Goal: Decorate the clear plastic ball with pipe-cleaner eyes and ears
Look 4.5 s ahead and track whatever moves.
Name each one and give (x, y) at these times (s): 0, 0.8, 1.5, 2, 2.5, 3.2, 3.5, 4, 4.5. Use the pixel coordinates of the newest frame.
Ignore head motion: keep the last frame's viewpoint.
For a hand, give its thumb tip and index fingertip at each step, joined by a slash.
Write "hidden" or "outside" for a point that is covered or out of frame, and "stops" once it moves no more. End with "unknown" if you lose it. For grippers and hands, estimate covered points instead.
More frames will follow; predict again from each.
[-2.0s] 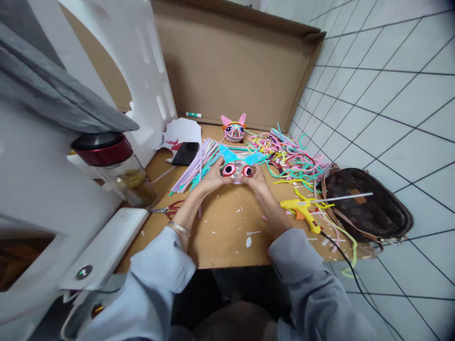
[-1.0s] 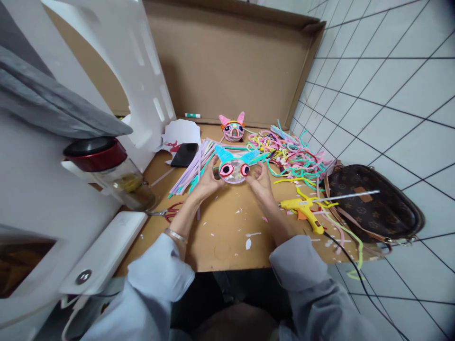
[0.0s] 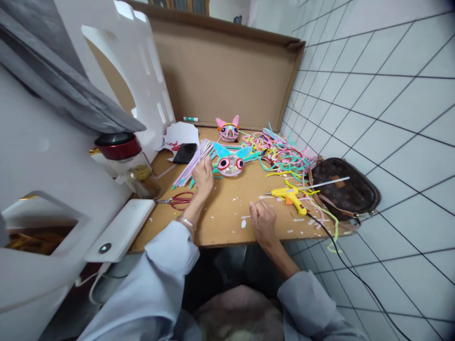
left hand: (206, 158)/(210, 170) (213, 171)/(215, 181) (218, 170)/(221, 177) (258, 185)/(250, 194) (258, 190)/(252, 198) (253, 187)/(247, 197) (254, 188)/(250, 193) (249, 186)/(252, 189) (251, 185)/(246, 193)
right hand: (252, 202)/(251, 214) (263, 207)/(257, 210) (262, 212)/(261, 227) (271, 214)/(263, 211) unknown

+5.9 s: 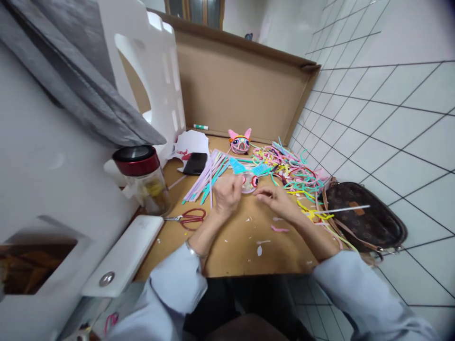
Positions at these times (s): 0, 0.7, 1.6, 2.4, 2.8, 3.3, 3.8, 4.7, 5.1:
long lilac pipe cleaner: (211, 187) (225, 191) (218, 205) (216, 208) stops
left hand: (237, 178)/(237, 189) (219, 172)/(225, 170) (241, 191)/(239, 194) (241, 194)/(239, 197) (242, 194)/(239, 197) (246, 193)/(245, 192) (245, 190)/(246, 187) (246, 195)/(244, 201) (246, 194)/(245, 200)
right hand: (256, 197)/(251, 198) (232, 203)/(231, 204) (251, 188)/(250, 187) (252, 189)/(252, 188) (253, 189)/(253, 189) (253, 189)/(252, 185) (254, 186)/(252, 188) stops

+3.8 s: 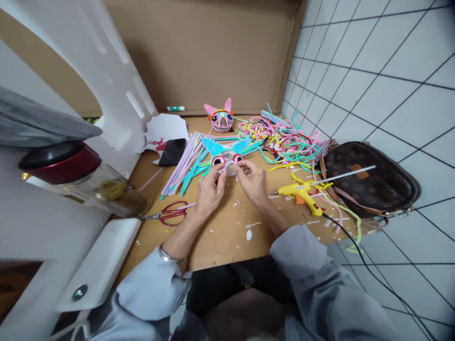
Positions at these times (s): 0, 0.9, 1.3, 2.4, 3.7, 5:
left hand: (225, 173)/(227, 169) (228, 177)/(229, 185) (229, 177)/(231, 183) (236, 176)/(234, 188) (222, 171)/(222, 171) (222, 177)/(225, 178)

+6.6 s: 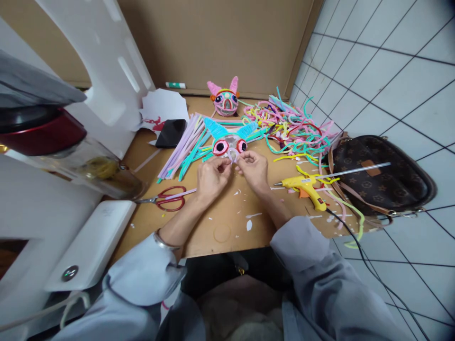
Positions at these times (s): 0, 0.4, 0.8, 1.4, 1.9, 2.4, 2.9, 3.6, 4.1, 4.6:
long lilac pipe cleaner: (198, 189) (197, 191) (197, 192) (198, 193) (200, 193) (200, 192) (198, 193) (198, 192) (199, 188) (153, 246)
left hand: (228, 166)/(232, 165) (235, 165)/(232, 165) (235, 165)/(234, 168) (232, 168)/(233, 170) (231, 171)/(232, 176) (228, 166)/(230, 170) (226, 165)/(228, 167) (226, 165)/(228, 167) (224, 160)/(227, 162) (166, 219)/(170, 218)
right hand: (237, 157)/(237, 160) (235, 157)/(237, 160) (236, 159)/(237, 161) (236, 163)/(236, 167) (240, 157)/(235, 158) (235, 150)/(234, 152) (237, 151)/(235, 150) (237, 150)/(235, 150) (241, 148)/(241, 148) (151, 205)/(167, 208)

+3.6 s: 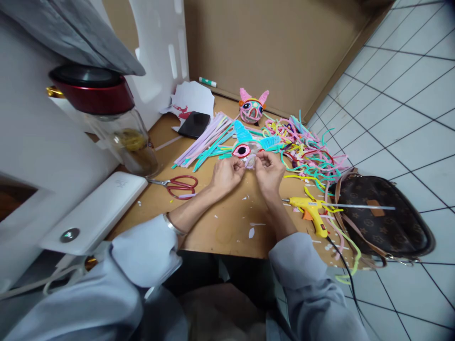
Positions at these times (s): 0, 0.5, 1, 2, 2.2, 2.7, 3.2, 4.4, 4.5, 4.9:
long lilac pipe cleaner: (209, 188) (213, 184) (177, 222) (195, 242) (200, 241) (209, 241) (177, 187) (175, 167) stops
short U-shaped lilac pipe cleaner piece: hidden hidden hidden hidden hidden hidden (260, 208) (260, 208) (256, 208) (255, 172)
red-handled scissors: (177, 186) (177, 186) (169, 186) (247, 223) (254, 227) (271, 228) (269, 225) (269, 231) stops
left hand: (241, 169)/(243, 172) (242, 164)/(244, 167) (191, 206)/(189, 206) (226, 217)/(222, 215) (233, 218)/(230, 214) (253, 223)/(247, 222) (225, 170)/(224, 170) (254, 163)/(255, 164) (256, 165)/(256, 167) (259, 166)/(256, 172)
right hand: (257, 158)/(254, 157) (263, 158)/(263, 157) (164, 188)/(177, 196) (232, 234)/(228, 212) (238, 239)/(233, 215) (257, 236)/(253, 221) (270, 232)/(262, 219) (264, 197)/(264, 200) (262, 206)/(263, 208) (258, 171)/(258, 175)

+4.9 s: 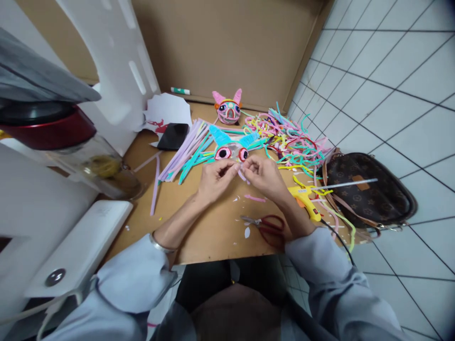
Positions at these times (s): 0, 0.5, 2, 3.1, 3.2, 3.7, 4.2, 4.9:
short U-shaped lilac pipe cleaner piece: (240, 171) (236, 166) (235, 163) stops
left hand: (240, 165)/(240, 172) (235, 161)/(235, 165) (238, 165)/(232, 160) (228, 160)/(228, 158) (224, 156)/(220, 150) (225, 150)/(218, 137) (237, 161)/(224, 141) (233, 164)/(227, 143)
right hand: (241, 171)/(243, 174) (240, 166)/(239, 171) (236, 164)/(240, 166) (238, 162)/(238, 162) stops

